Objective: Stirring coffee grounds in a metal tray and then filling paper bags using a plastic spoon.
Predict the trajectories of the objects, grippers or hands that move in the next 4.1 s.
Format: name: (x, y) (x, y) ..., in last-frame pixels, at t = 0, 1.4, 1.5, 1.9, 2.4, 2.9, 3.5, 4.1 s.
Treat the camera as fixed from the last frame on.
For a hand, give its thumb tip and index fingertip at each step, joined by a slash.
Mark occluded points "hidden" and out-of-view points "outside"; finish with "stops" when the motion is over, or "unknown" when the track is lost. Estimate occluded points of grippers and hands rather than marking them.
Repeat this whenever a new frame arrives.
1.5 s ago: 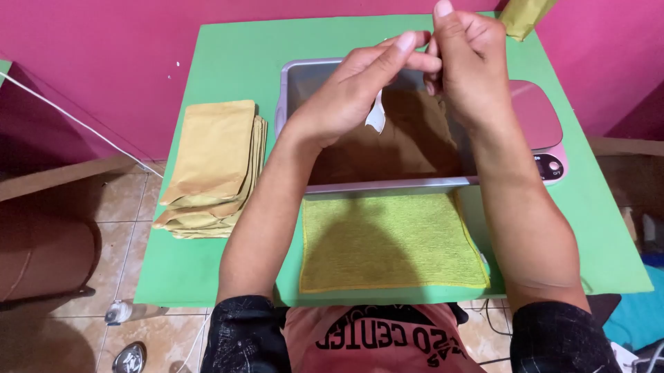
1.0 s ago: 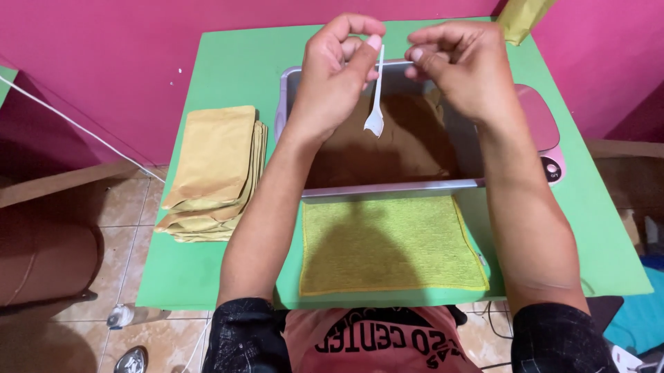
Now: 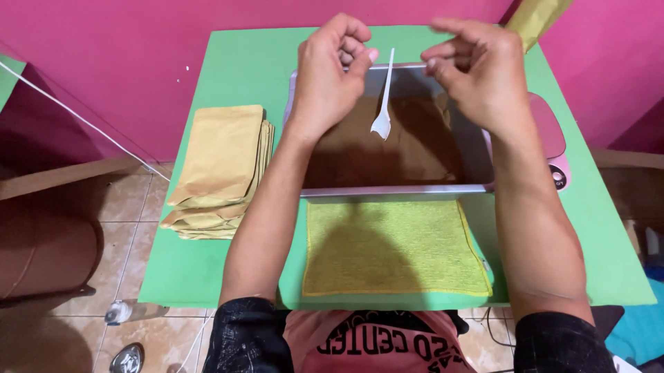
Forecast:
white plastic spoon: (384, 110) (400, 116) (406, 105) (412, 109) (413, 109) (414, 94) (383, 124) (387, 111)
left hand: (373, 52)/(368, 43) (401, 59)/(377, 79) (402, 61)/(377, 80) (402, 69)/(373, 79) (411, 65)/(371, 75) (402, 59)/(368, 75) (382, 50)/(360, 61) (386, 51)/(357, 61)
right hand: (427, 62)/(430, 27) (411, 120)/(407, 119) (422, 108)/(419, 111) (427, 102)/(426, 109) (429, 104)/(421, 110) (430, 82)/(431, 82) (394, 120)/(388, 131) (398, 106)/(404, 113)

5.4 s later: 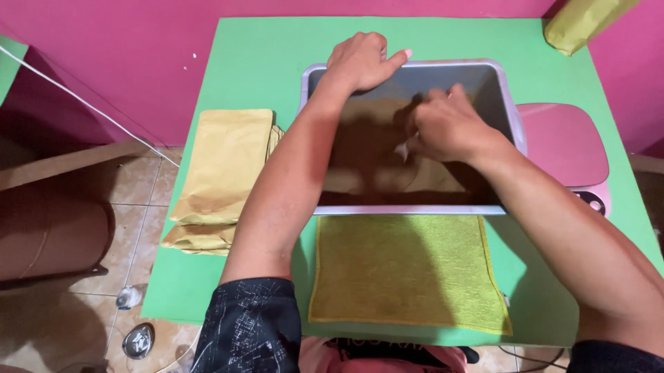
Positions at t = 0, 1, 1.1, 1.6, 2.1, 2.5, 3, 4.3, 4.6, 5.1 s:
white plastic spoon: (405, 149) (417, 118) (403, 142) (396, 121) (390, 150) (385, 144) (403, 112) (409, 151) (409, 153) (399, 129)
left hand: (406, 52)/(375, 67) (405, 48)/(370, 64) (406, 49)/(373, 64) (407, 49)/(376, 61) (403, 48)/(364, 74) (396, 49)/(367, 67) (398, 48)/(364, 77) (404, 56)/(372, 70) stops
right hand: (411, 144)/(411, 148) (428, 114)/(414, 106) (414, 138)/(402, 149) (418, 112)/(411, 119) (404, 145)/(393, 153) (403, 136)/(394, 145) (420, 106)/(409, 98) (418, 156)/(414, 153) (416, 155)/(414, 154) (410, 132)/(406, 130)

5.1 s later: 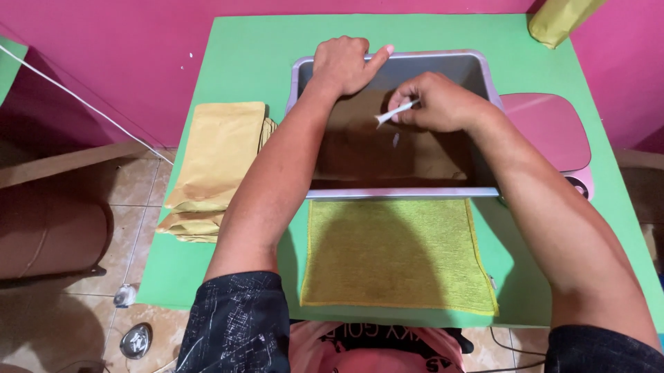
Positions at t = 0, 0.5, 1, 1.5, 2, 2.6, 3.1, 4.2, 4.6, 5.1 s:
white plastic spoon: (385, 117) (386, 99) (406, 84) (398, 73) (397, 93) (413, 90) (381, 94) (397, 86) (411, 90) (408, 92)
right hand: (396, 120)/(392, 118) (410, 94)/(402, 96) (439, 80)/(432, 81) (429, 70)/(424, 73) (427, 83)/(424, 90) (443, 87)/(433, 84) (409, 86)/(399, 91) (431, 85)/(419, 82) (434, 93)/(428, 91) (431, 91)/(430, 90)

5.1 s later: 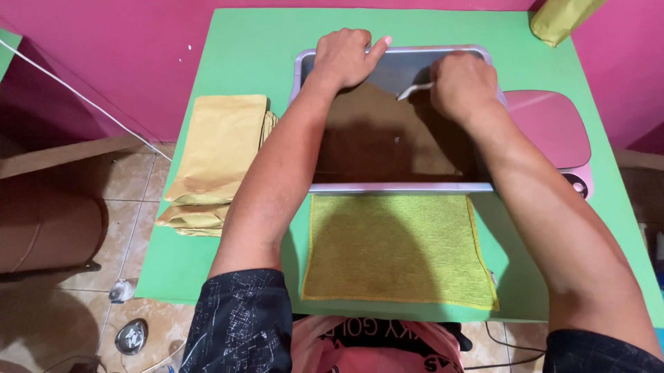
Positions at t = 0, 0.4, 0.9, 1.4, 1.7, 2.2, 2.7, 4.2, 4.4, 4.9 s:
white plastic spoon: (412, 89) (443, 77) (448, 77) (442, 79) (438, 83) (393, 95) (365, 80) (345, 82) (347, 91) (380, 93)
left hand: (387, 37)/(359, 60) (385, 39)/(359, 61) (384, 38)/(357, 60) (385, 38)/(357, 60) (384, 38)/(356, 59) (373, 29)/(361, 51) (367, 21)/(357, 43) (365, 1)/(364, 38) (366, 3)/(364, 39) (377, 18)/(359, 51)
right hand: (436, 88)/(435, 88) (469, 69)/(472, 63) (477, 69)/(476, 62) (468, 72)/(471, 63) (462, 78)/(466, 68) (415, 85)/(420, 84) (389, 80)/(392, 77) (356, 83)/(347, 77) (372, 84)/(364, 93) (405, 75)/(398, 88)

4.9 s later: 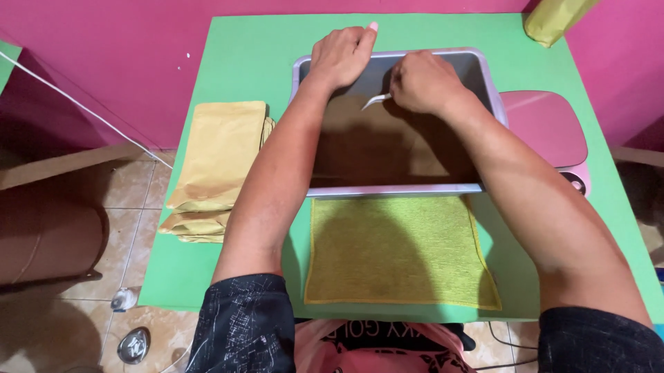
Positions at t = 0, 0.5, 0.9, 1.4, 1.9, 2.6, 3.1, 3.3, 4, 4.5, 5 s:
white plastic spoon: (378, 98) (388, 107) (378, 103) (374, 109) (377, 136) (369, 117) (375, 116) (362, 130) (379, 111) (386, 137) (408, 116)
right hand: (402, 80)/(395, 93) (405, 104)/(388, 110) (406, 92)/(391, 102) (388, 101)/(374, 108) (377, 143)/(374, 141) (394, 104)/(389, 114) (395, 98)/(389, 107) (383, 116)/(377, 123) (399, 101)/(390, 107) (399, 125)/(392, 125) (426, 104)/(418, 103)

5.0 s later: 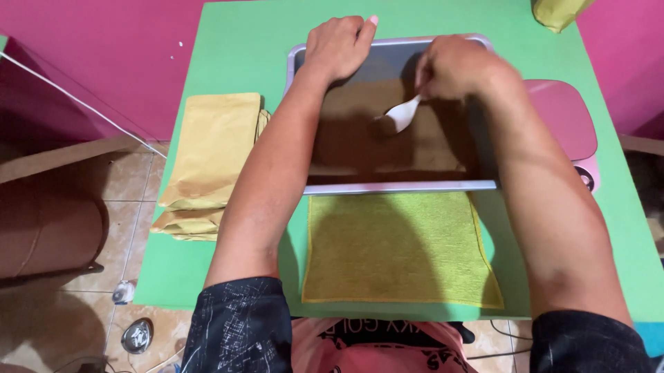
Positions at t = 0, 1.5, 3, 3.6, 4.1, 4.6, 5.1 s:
white plastic spoon: (409, 108) (415, 107) (392, 120) (396, 111) (393, 112) (394, 118) (378, 118)
right hand: (427, 96)/(419, 94) (427, 92)/(434, 91) (402, 111)/(401, 112) (401, 98)/(418, 93) (399, 103)/(407, 101) (399, 111)/(411, 110) (385, 105)/(395, 110)

